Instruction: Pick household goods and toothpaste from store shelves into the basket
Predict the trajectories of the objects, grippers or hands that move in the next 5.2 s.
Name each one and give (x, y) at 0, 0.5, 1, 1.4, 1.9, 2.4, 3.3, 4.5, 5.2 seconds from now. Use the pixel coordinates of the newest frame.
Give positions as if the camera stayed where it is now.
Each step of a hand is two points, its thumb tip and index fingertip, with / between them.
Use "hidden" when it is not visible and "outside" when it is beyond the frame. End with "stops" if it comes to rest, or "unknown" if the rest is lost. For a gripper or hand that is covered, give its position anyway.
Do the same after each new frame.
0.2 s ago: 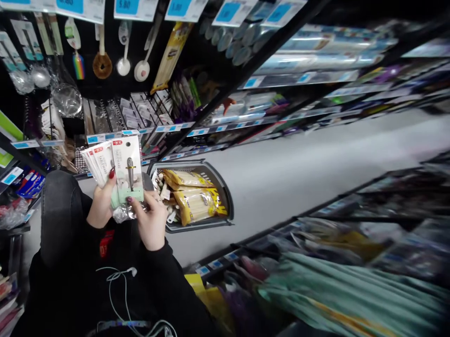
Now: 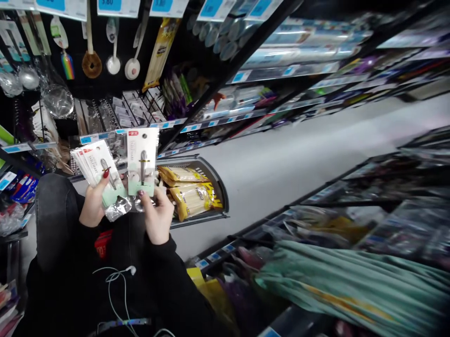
stack of nail clipper packs: (101, 175) (97, 176) (98, 176) (96, 175) (106, 177) (118, 185) (108, 182) (106, 179) (114, 181)
nail clipper pack: (142, 168) (205, 173) (190, 170) (188, 177) (164, 196) (167, 196) (167, 196) (167, 196) hidden
nail clipper pack: hidden hidden hidden hidden hidden (122, 183) (135, 174) (208, 176) (164, 197)
left hand: (109, 171)/(110, 169) (105, 169)/(109, 168) (105, 169)/(109, 169) (102, 170)/(107, 167) (116, 174)/(118, 170) (129, 181)/(129, 177) (109, 171)/(114, 171) (103, 167)/(116, 169) (121, 178)/(123, 173)
right hand: (142, 190)/(141, 191) (181, 206)/(178, 217) (169, 197)/(162, 211) (187, 193)/(184, 198) (171, 207)/(170, 209) (135, 201)/(142, 201) (147, 193)/(149, 199) (210, 195)/(208, 198) (174, 205)/(176, 207)

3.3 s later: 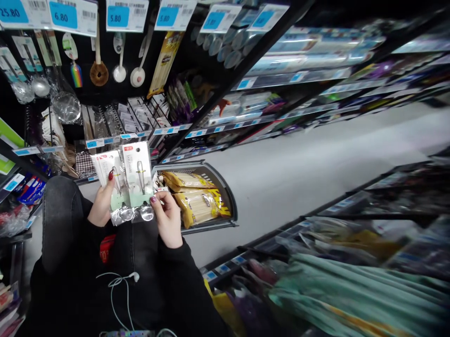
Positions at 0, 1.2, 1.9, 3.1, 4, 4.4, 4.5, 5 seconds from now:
stack of nail clipper packs: (112, 185) (110, 182) (118, 184) (124, 188) (121, 188) (118, 185) (118, 186) (121, 187)
nail clipper pack: (139, 178) (213, 182) (168, 202) hidden hidden (170, 203) hidden hidden
nail clipper pack: hidden (111, 182) (118, 185) (158, 180) (214, 193) (190, 187) (178, 197) (168, 202)
left hand: (113, 175)/(119, 174) (108, 170)/(120, 173) (125, 181)/(128, 176) (129, 185)/(134, 180) (125, 183)/(132, 177) (122, 182)/(128, 177) (122, 181)/(128, 177) (127, 183)/(132, 178)
right hand: (151, 197)/(152, 203) (215, 201)/(214, 204) (178, 211)/(181, 213) (162, 196)/(167, 199) (190, 220)/(186, 216) (199, 198)/(198, 199) (190, 205)/(188, 205) (178, 210)/(181, 212)

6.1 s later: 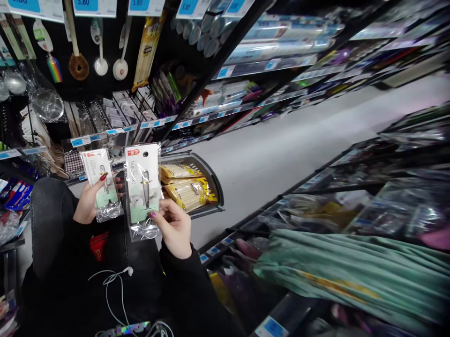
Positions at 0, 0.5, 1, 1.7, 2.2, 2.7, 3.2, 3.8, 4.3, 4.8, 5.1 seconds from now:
nail clipper pack: (143, 189) (194, 182) (170, 189) (156, 193) (159, 195) (159, 195) (159, 195) (159, 195) hidden hidden hidden
nail clipper pack: (103, 183) (105, 184) (105, 183) (109, 184) (120, 188) (118, 187) (184, 183) (163, 191) (157, 193) (156, 190) (156, 189)
left hand: (106, 178)/(109, 173) (109, 177)/(114, 173) (109, 177)/(114, 173) (111, 179)/(117, 174) (125, 184)/(120, 175) (115, 177)/(116, 174) (90, 166)/(107, 170) (92, 167)/(107, 170) stops
right hand: (149, 208)/(153, 210) (178, 207)/(166, 212) unknown

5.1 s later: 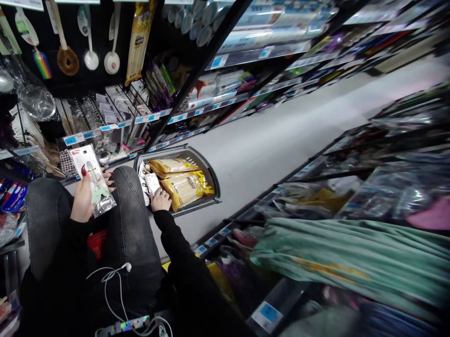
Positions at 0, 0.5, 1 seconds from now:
stack of nail clipper packs: (94, 179) (106, 182) (153, 179)
left hand: (86, 166)/(103, 169) (102, 171)/(116, 170) (113, 178)/(118, 172)
right hand: (152, 195)/(161, 188) (132, 195)/(130, 188) (159, 189)/(163, 193)

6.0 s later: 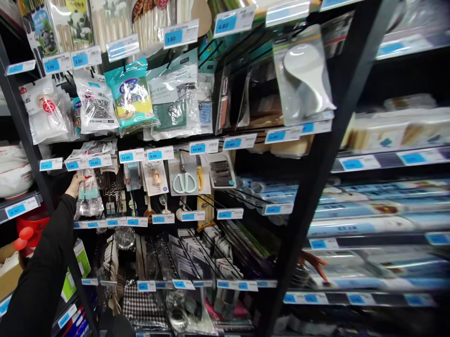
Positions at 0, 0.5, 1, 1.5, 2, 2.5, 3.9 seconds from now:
bunch of teal utensil packs: (89, 195) (80, 198) (79, 240) outside outside outside hidden
left hand: (89, 177)/(89, 171) (83, 179)/(85, 174) (80, 216)/(87, 207) (135, 330)/(131, 311) outside outside unknown

